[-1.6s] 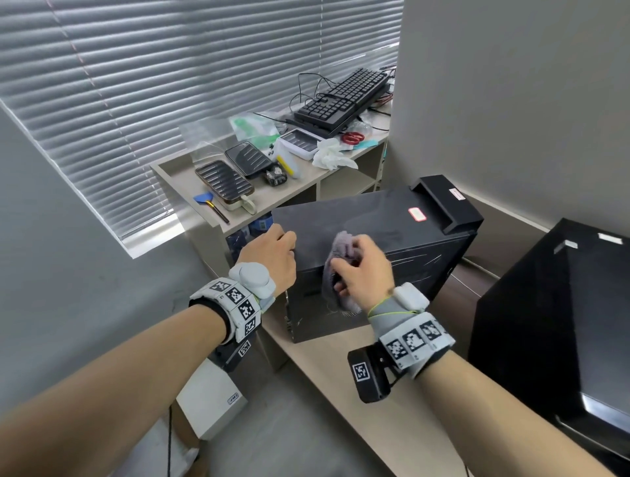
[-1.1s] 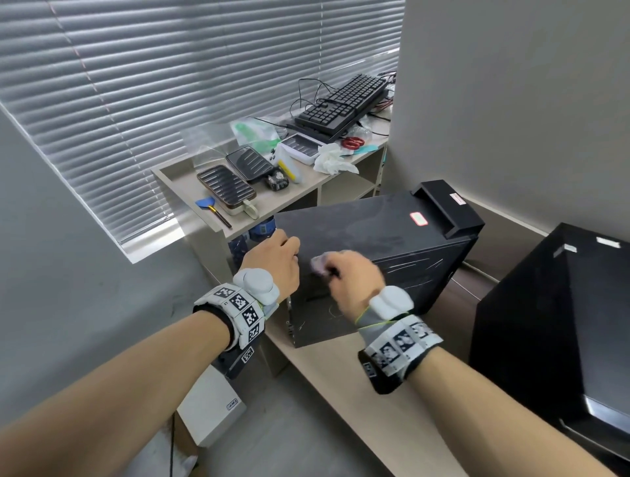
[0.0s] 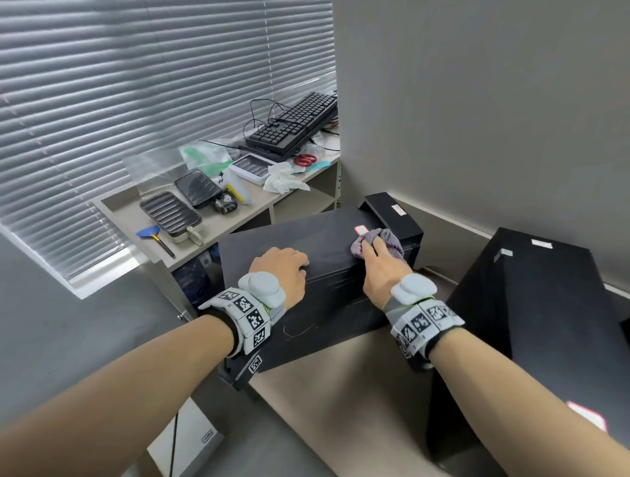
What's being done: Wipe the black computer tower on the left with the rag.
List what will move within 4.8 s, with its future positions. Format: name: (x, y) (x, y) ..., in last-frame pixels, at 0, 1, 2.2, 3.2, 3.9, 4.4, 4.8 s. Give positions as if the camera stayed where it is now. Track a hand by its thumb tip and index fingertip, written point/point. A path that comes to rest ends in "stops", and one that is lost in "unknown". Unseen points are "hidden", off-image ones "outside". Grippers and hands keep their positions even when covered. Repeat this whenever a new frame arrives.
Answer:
gray-purple rag: (377, 242) (379, 222) (386, 290) (387, 267) (358, 282) (328, 303) (323, 308)
left hand: (302, 268)/(306, 262) (294, 273)/(306, 265) (294, 273)/(306, 260) (293, 269)/(306, 256) (293, 272)/(306, 259) (271, 273)/(284, 263) (272, 275)/(285, 264)
right hand: (371, 273)/(365, 238) (344, 252)/(357, 239) (386, 293)/(385, 286) (388, 263)/(394, 261) (357, 276)/(361, 275) (325, 288)/(331, 290) (323, 298)/(328, 297)

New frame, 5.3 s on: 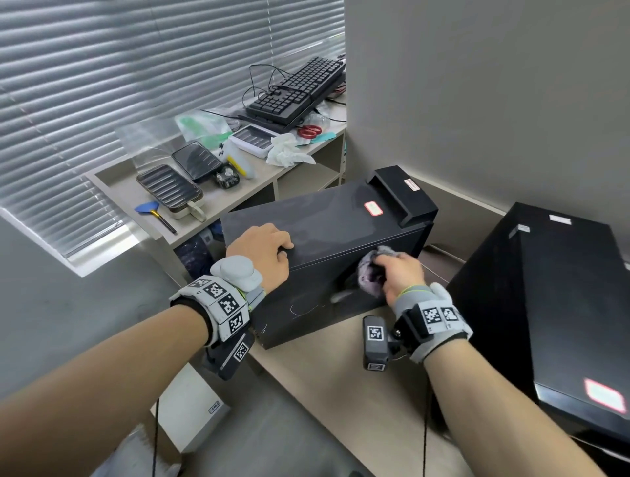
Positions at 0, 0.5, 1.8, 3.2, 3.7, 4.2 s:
gray-purple rag: (371, 271) (399, 276) (354, 290) (286, 315) (329, 307) (306, 312)
left hand: (281, 250)/(292, 246) (279, 253)/(289, 248) (279, 256)/(289, 249) (266, 264)/(261, 249) stops
right hand: (370, 262)/(377, 257) (408, 262)/(410, 269) (360, 284)/(365, 283) (292, 305)/(292, 302) (333, 304)/(334, 302) (311, 304)/(311, 301)

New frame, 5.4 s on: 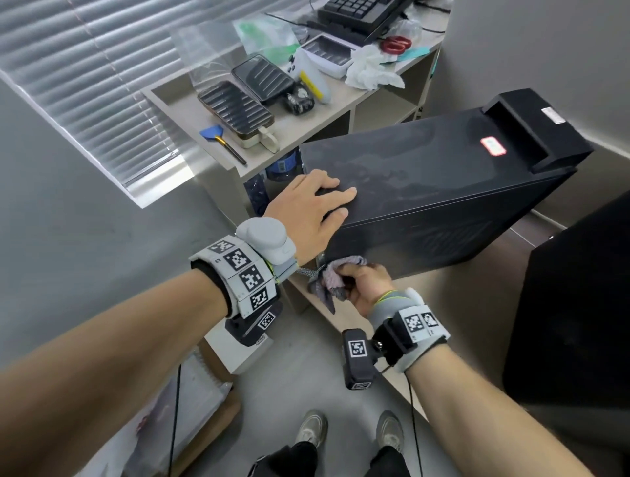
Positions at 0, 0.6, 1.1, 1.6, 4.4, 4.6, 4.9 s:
gray-purple rag: (333, 277) (353, 297) (364, 293) (359, 296) hidden (457, 265) (457, 251)
left hand: (344, 208)/(349, 194) (337, 209)/(349, 192) (334, 208)/(348, 193) (333, 208)/(347, 192) (373, 214)/(377, 197) (369, 215)/(376, 197) (366, 217)/(374, 198)
right hand: (337, 272)/(339, 268) (355, 283)/(360, 277) (369, 289)/(368, 280) (369, 289)/(369, 281) unknown

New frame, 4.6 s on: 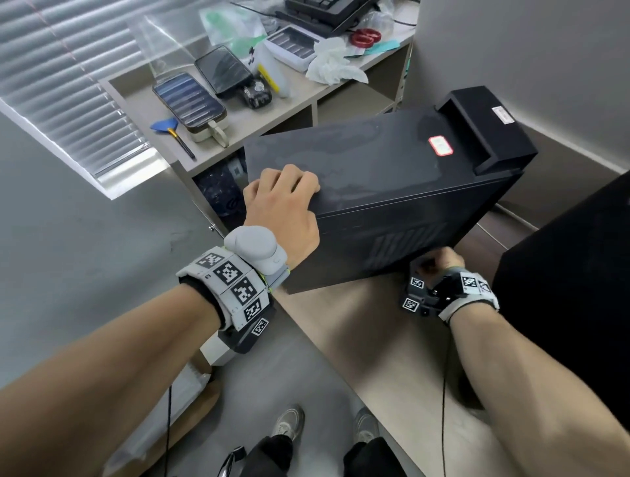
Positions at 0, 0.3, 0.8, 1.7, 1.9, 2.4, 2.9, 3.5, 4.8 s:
gray-purple rag: (419, 266) (415, 252) (398, 258) (317, 286) (374, 276) (341, 274) (339, 279) (341, 285) (345, 249)
right hand: (429, 257)/(438, 244) (432, 244)/(433, 237) (423, 242)/(424, 248) (335, 278)/(336, 273) (395, 255)/(395, 247) (357, 269)/(358, 261) (352, 273)/(348, 265) (352, 278)/(352, 272) (368, 235)/(368, 233)

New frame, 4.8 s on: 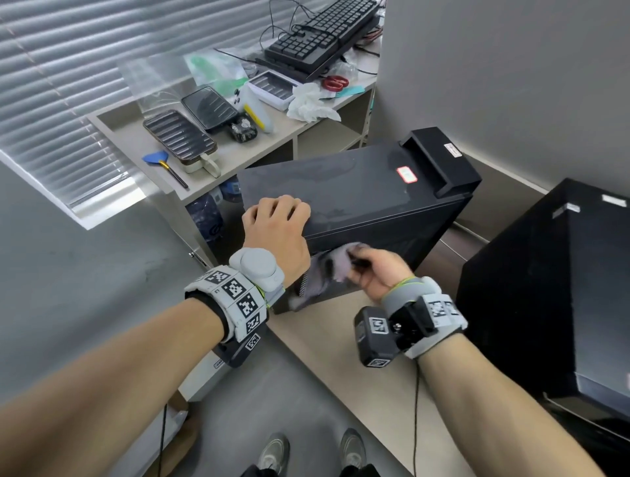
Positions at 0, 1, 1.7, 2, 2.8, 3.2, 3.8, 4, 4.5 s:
gray-purple rag: (332, 267) (408, 258) (431, 237) (435, 244) (405, 275) (402, 276) (429, 227) (410, 198) (413, 176)
left hand: (294, 241)/(303, 221) (362, 213)/(369, 202) (363, 217)/(367, 205) (362, 221)/(368, 206) (359, 224)/(367, 209) (356, 224)/(366, 209) (314, 213)/(330, 206) (274, 205)/(288, 200) (258, 217)/(279, 207)
right hand: (351, 252)/(351, 251) (413, 249)/(418, 247) (429, 236)/(439, 225) (435, 240)/(437, 231) (397, 276)/(400, 269) (401, 279)/(404, 265) (427, 218)/(433, 214) (402, 202)/(396, 199) (398, 199)/(406, 202)

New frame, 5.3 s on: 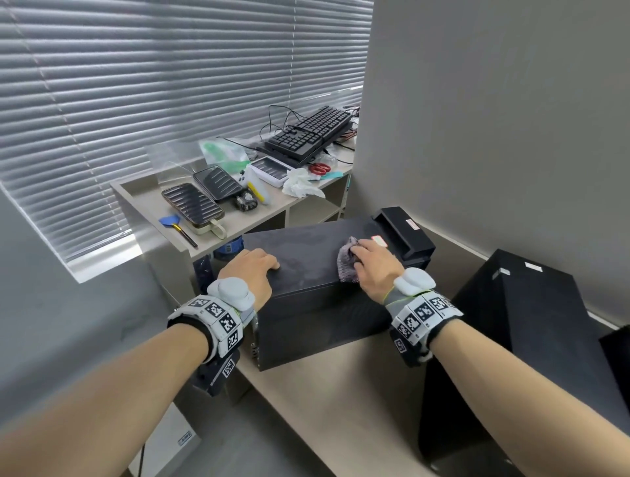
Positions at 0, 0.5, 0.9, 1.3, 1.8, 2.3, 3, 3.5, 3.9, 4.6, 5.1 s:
gray-purple rag: (348, 260) (351, 225) (358, 234) (317, 252) (321, 270) (324, 281) (356, 313) (330, 304) (330, 298) (277, 318) (291, 280)
left hand: (259, 276)/(278, 265) (263, 270)/(281, 255) (260, 278)/(280, 258) (258, 278)/(280, 258) (258, 284)/(280, 259) (257, 278)/(276, 262) (273, 278)/(274, 271) (272, 278)/(274, 270) (270, 276)/(275, 266) (254, 281)/(273, 264) (244, 281)/(272, 257)
right hand: (356, 265)/(353, 254) (349, 233)/(360, 212) (366, 249)/(359, 230) (333, 273)/(314, 248) (334, 295)/(319, 268) (337, 300)/(325, 279) (354, 315)/(357, 313) (330, 298)/(335, 297) (332, 292)/(333, 291) (281, 308)/(287, 308) (295, 286)/(292, 276)

